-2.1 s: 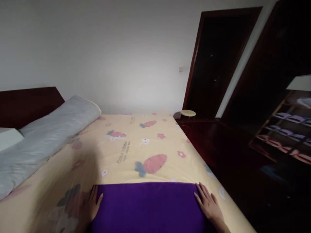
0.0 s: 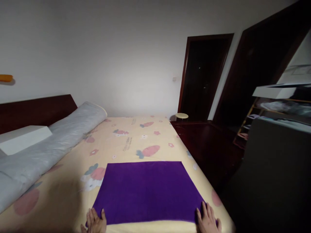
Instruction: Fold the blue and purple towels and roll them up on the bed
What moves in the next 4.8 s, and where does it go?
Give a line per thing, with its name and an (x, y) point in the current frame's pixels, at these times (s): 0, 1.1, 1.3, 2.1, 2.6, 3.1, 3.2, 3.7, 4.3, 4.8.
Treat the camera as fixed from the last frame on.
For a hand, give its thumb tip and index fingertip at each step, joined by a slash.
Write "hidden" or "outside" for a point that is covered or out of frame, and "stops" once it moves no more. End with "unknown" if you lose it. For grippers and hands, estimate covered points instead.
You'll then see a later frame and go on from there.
left hand: (102, 210)/(94, 204) (144, 206)/(146, 192) (144, 207)/(146, 192) (112, 212)/(114, 197) (98, 213)/(100, 199) (141, 199)/(146, 186) (131, 199)/(134, 186) (115, 200)/(119, 186) (108, 197)/(110, 186) (140, 189)/(145, 175)
right hand: (199, 212)/(202, 203) (149, 205)/(147, 193) (149, 205)/(147, 193) (180, 209)/(178, 195) (202, 212)/(204, 201) (152, 200)/(149, 187) (164, 199)/(161, 187) (177, 194)/(175, 183) (184, 188)/(185, 180) (148, 186)/(144, 176)

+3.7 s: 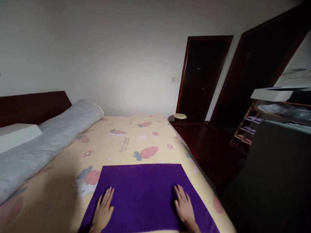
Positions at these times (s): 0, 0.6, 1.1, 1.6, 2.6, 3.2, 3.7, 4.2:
purple towel: (145, 197) (146, 194) (146, 191) (147, 193) (145, 187) (145, 182) (149, 187) (148, 188)
left hand: (110, 207)/(115, 190) (102, 203)/(105, 190) (138, 193)/(143, 178) (109, 190)/(110, 178) (112, 173)/(108, 167) (122, 169)/(121, 163) (146, 169)/(148, 165) (145, 165)/(146, 164)
right hand: (177, 199)/(175, 187) (184, 192)/(185, 183) (146, 190)/(142, 179) (182, 185)/(183, 177) (175, 172)/(178, 165) (169, 174)/(170, 167) unknown

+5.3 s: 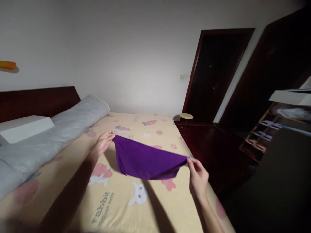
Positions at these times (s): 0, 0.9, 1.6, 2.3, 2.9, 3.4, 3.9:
purple towel: (147, 161) (142, 177) (141, 165) (141, 169) (144, 148) (145, 190) (146, 198)
left hand: (115, 135)/(114, 134) (91, 143)/(92, 138) (89, 129)/(89, 131) (93, 132)/(91, 134) (109, 131)/(110, 133) (114, 210)/(107, 219) (110, 230)/outside
right hand: (189, 160)/(187, 161) (194, 142)/(193, 137) (195, 128)/(194, 132) (190, 137)/(191, 138) (180, 132)/(179, 134) (183, 212)/(180, 216) unknown

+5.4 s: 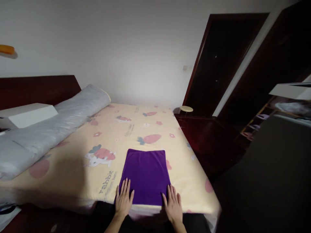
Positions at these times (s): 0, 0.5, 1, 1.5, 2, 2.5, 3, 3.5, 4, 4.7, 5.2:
purple towel: (145, 177) (146, 177) (146, 174) (145, 173) (146, 170) (147, 166) stops
left hand: (132, 191)/(130, 180) (140, 184)/(142, 175) (140, 179)/(144, 169) (132, 176)/(133, 168) (132, 169)/(133, 161) (141, 164)/(144, 157) (134, 158)/(134, 153) (129, 156)/(130, 153) (127, 153)/(129, 153) (138, 157)/(138, 151) (134, 155)/(132, 149)
right hand: (162, 195)/(168, 186) (150, 185)/(151, 176) (147, 180)/(147, 171) (156, 178)/(158, 170) (158, 171)/(160, 163) (145, 168)/(144, 160) (159, 159)/(161, 154) (160, 158)/(162, 154) (160, 159)/(162, 154) (150, 159)/(150, 154) (159, 156)/(161, 151)

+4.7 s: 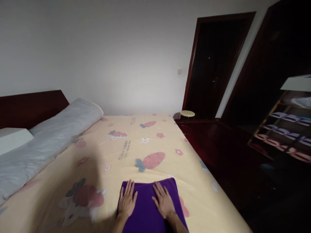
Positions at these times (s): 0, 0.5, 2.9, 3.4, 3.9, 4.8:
purple towel: (147, 208) (149, 209) outside outside (150, 232) (150, 232)
left hand: (137, 193)/(135, 182) (131, 191)/(127, 181) outside outside unknown
right hand: (153, 197)/(153, 185) (165, 188)/(168, 179) unknown

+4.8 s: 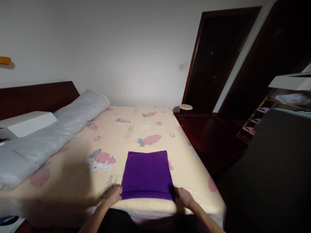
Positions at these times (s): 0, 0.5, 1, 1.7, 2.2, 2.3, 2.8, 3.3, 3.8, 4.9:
left hand: (117, 196)/(121, 194) (120, 194)/(126, 189) (128, 191)/(129, 188) (145, 204)/(147, 191) (136, 199)/(136, 187) (134, 200)/(136, 187) (127, 195)/(125, 185) (118, 192)/(114, 185) (141, 205)/(143, 192) (121, 193)/(125, 194)
right hand: (179, 197)/(175, 193) (175, 197)/(169, 191) (167, 195)/(168, 192) (167, 195)/(168, 191) (155, 200)/(151, 192) (143, 206)/(139, 194) (163, 209)/(166, 196) (167, 208)/(166, 197) (167, 207)/(166, 197) (171, 193)/(170, 194)

